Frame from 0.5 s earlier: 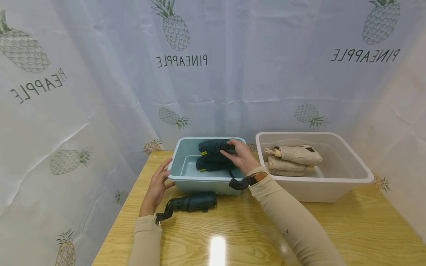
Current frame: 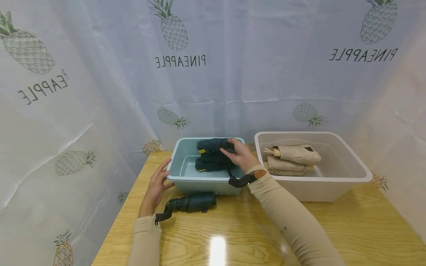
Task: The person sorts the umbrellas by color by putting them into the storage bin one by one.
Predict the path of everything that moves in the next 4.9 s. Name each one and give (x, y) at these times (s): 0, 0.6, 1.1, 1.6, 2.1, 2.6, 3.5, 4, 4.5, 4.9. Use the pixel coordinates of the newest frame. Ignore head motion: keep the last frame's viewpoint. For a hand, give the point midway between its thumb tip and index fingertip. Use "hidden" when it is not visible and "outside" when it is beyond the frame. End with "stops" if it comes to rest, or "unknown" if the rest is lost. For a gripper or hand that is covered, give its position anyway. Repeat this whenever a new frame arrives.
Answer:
dark folded umbrella with yellow tag: (216, 146) (216, 148) (217, 149) (219, 156) stops
right hand: (230, 140) (233, 143) (232, 143) (229, 146) (219, 171) (211, 200) (209, 205) (207, 206) (206, 209) (207, 205)

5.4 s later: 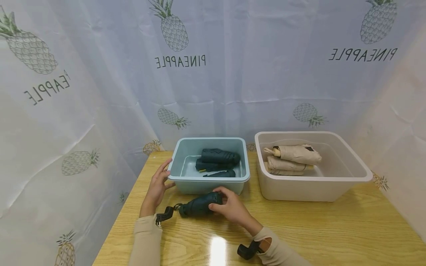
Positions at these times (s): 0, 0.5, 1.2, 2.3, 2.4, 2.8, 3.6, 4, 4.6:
dark green folded umbrella with wrist loop: (202, 205) (203, 206) (206, 203) (216, 167) (217, 164) (217, 153) (215, 159) (216, 164) (215, 168)
right hand: (209, 203) (212, 203) (220, 199) (231, 164) (232, 161) (230, 147) (227, 151) (224, 155) (224, 154)

